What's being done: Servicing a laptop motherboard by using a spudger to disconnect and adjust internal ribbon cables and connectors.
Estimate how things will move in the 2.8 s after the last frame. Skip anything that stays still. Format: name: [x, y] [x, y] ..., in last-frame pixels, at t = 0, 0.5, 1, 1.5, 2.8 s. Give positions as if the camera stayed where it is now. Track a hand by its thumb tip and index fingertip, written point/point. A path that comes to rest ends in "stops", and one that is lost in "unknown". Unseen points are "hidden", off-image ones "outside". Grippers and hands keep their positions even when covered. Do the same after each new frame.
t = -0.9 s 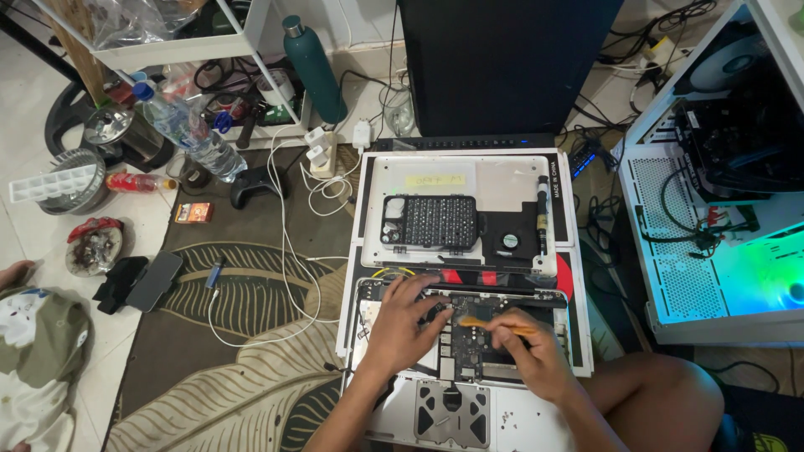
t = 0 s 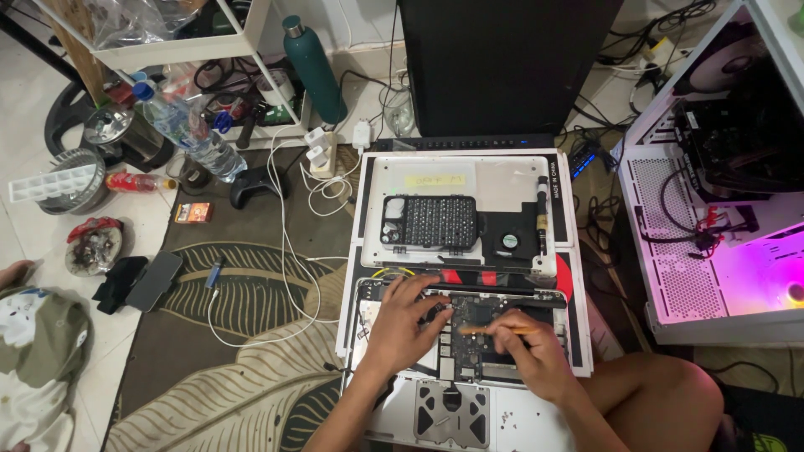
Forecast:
right hand: [500, 332]/[488, 335] [500, 332]/[488, 335] [500, 332]/[487, 334] [501, 333]/[487, 334] [479, 341]/[470, 334]

